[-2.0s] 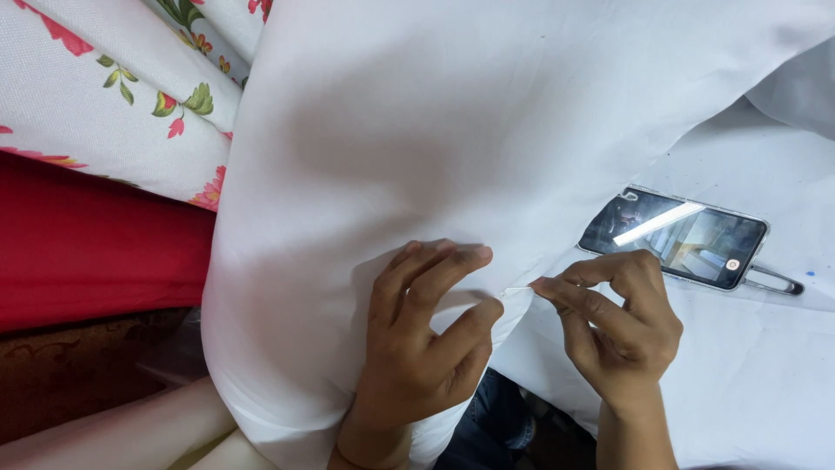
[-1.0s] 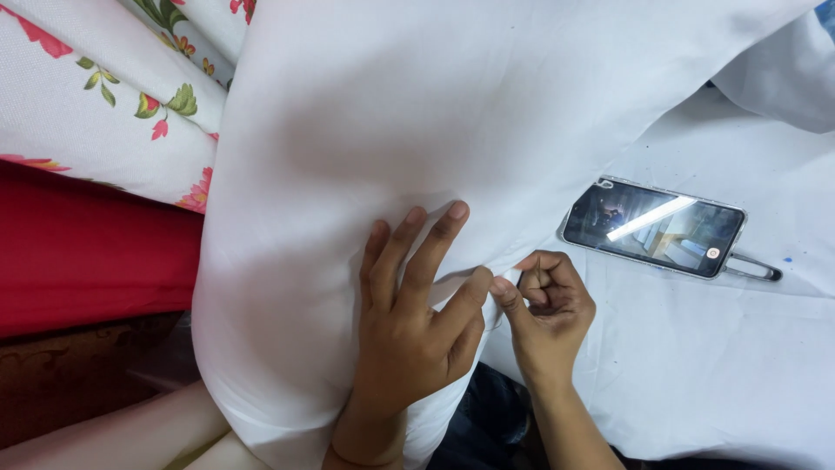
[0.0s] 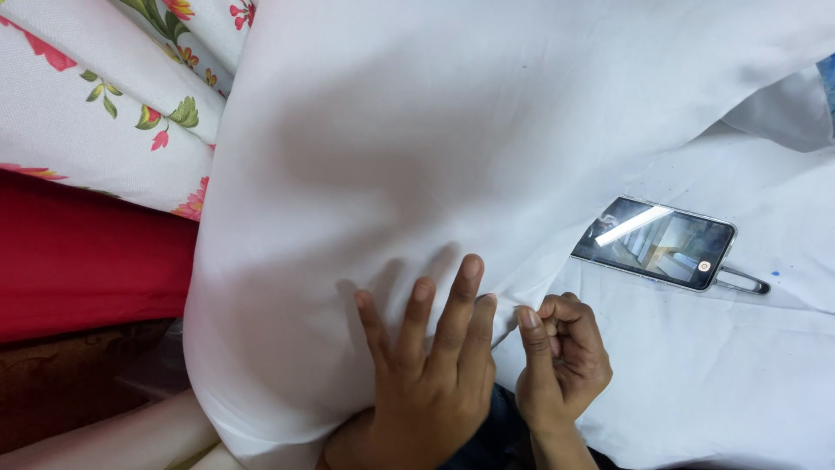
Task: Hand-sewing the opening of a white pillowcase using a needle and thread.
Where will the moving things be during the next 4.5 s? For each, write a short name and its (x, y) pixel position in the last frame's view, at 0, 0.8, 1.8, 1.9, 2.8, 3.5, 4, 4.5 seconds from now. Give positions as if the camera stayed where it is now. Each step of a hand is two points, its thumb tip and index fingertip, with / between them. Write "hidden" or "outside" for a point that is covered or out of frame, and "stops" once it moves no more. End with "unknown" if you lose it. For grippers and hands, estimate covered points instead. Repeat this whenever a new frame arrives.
pillow in white pillowcase: (421, 189) (419, 187) (418, 184) (415, 184) (411, 183) (407, 184) stops
left hand: (496, 315)/(492, 302) (492, 306)/(483, 288) (469, 302)/(508, 273) (470, 302)/(507, 271) (470, 299)/(508, 270) (466, 301)/(507, 269) stops
right hand: (526, 310)/(532, 317) (521, 303)/(529, 311) (516, 297)/(517, 293) (514, 292)/(515, 287) (518, 299)/(522, 295) (517, 300)/(520, 296) (504, 307)/(503, 297) (504, 311)/(503, 301)

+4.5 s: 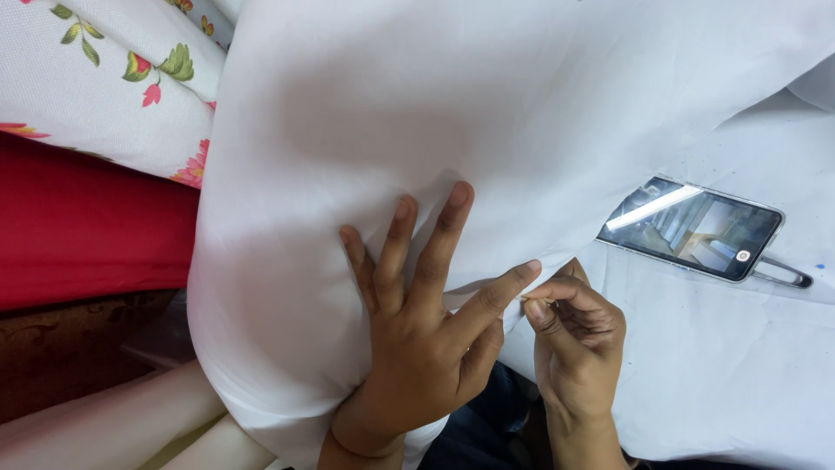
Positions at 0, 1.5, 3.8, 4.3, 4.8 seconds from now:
sewing needle with thread: (523, 299) (509, 300) hidden (602, 309) (533, 308)
pillow in white pillowcase: (425, 159) (435, 159) (477, 158) (465, 163) (459, 163)
left hand: (490, 297)/(542, 265) (483, 304)/(491, 311) (542, 305)/(562, 269) (516, 308)/(555, 263) (515, 307)/(554, 264)

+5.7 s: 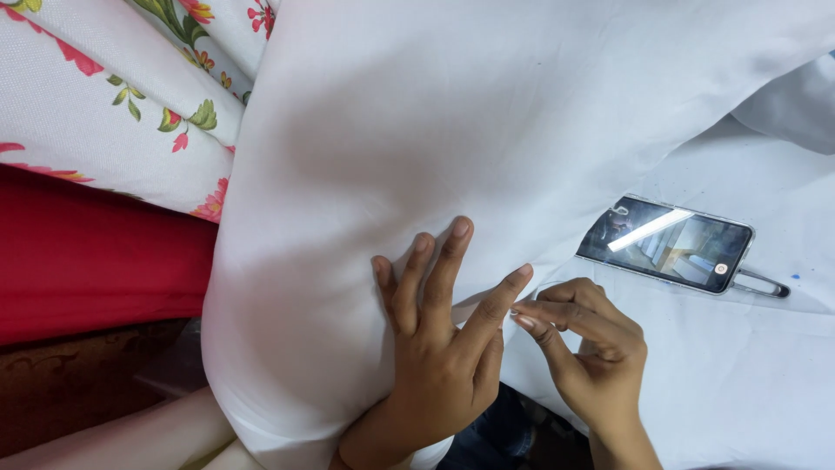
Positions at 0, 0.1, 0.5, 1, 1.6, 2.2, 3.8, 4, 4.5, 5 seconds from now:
sewing needle with thread: (511, 313) (511, 313) (512, 313) (510, 314) (503, 317) (495, 325) hidden hidden (511, 301) (514, 306)
left hand: (482, 309)/(530, 270) (482, 310)/(530, 269) (483, 312)/(532, 270) (482, 314)/(531, 271) (484, 317)/(500, 314) (469, 338)/(483, 335) (502, 306)/(536, 259) (495, 298)/(533, 264) (483, 296)/(525, 260) (481, 298)/(525, 262)
right hand: (519, 316)/(516, 306) (517, 315)/(516, 310) (519, 313)/(518, 308) (519, 309)/(517, 309) (509, 307)/(518, 309) (512, 317)/(497, 307) unknown

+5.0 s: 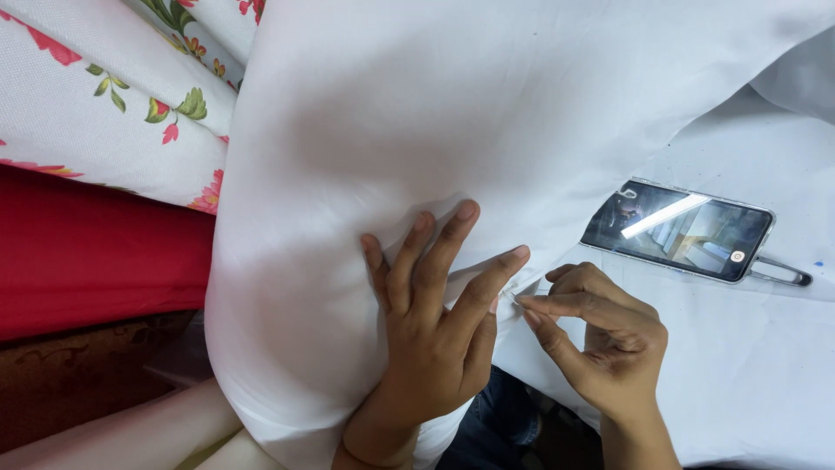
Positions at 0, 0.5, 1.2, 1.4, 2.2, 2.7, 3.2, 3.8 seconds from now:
sewing needle with thread: (515, 299) (515, 300) (514, 299) (513, 299) (513, 303) (514, 305) (505, 302) (496, 306)
left hand: (480, 293)/(526, 255) (480, 292)/(526, 251) (483, 296)/(525, 255) (483, 297)/(526, 256) (487, 298)/(523, 254) (487, 299)/(523, 255) (479, 312)/(500, 295) (443, 311)/(477, 325)

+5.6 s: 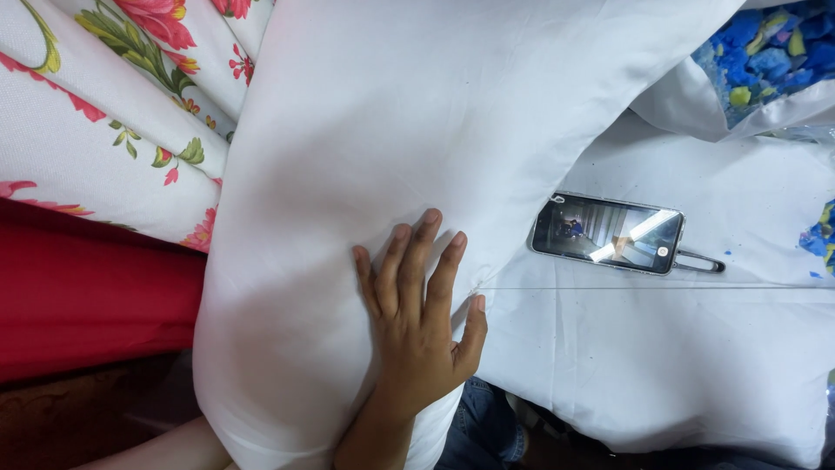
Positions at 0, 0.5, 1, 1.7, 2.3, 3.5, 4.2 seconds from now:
pillow in white pillowcase: (423, 193) (424, 194) (416, 197) (405, 195) stops
left hand: (479, 297)/(462, 240) (480, 303)/(487, 249) (466, 297)/(484, 244) (456, 289)/(478, 240) (460, 289)/(480, 240) (464, 294)/(479, 245) (450, 301)/(462, 281)

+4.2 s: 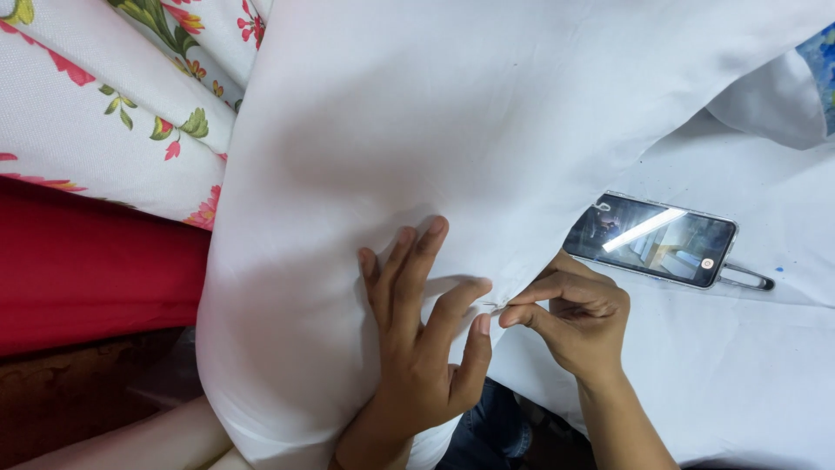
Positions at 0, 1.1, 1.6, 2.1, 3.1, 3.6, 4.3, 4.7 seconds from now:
sewing needle with thread: (493, 305) hidden hidden hidden (534, 304) (530, 307) (507, 305) (504, 306)
pillow in white pillowcase: (431, 187) (424, 201) (437, 193) (436, 194) (416, 191) stops
left hand: (480, 316)/(493, 291) (493, 303)/(513, 262) (499, 298)/(518, 257) (506, 303)/(521, 256) (484, 292)/(508, 252) (487, 296)/(508, 254) (485, 304)/(509, 260) (486, 306)/(507, 259)

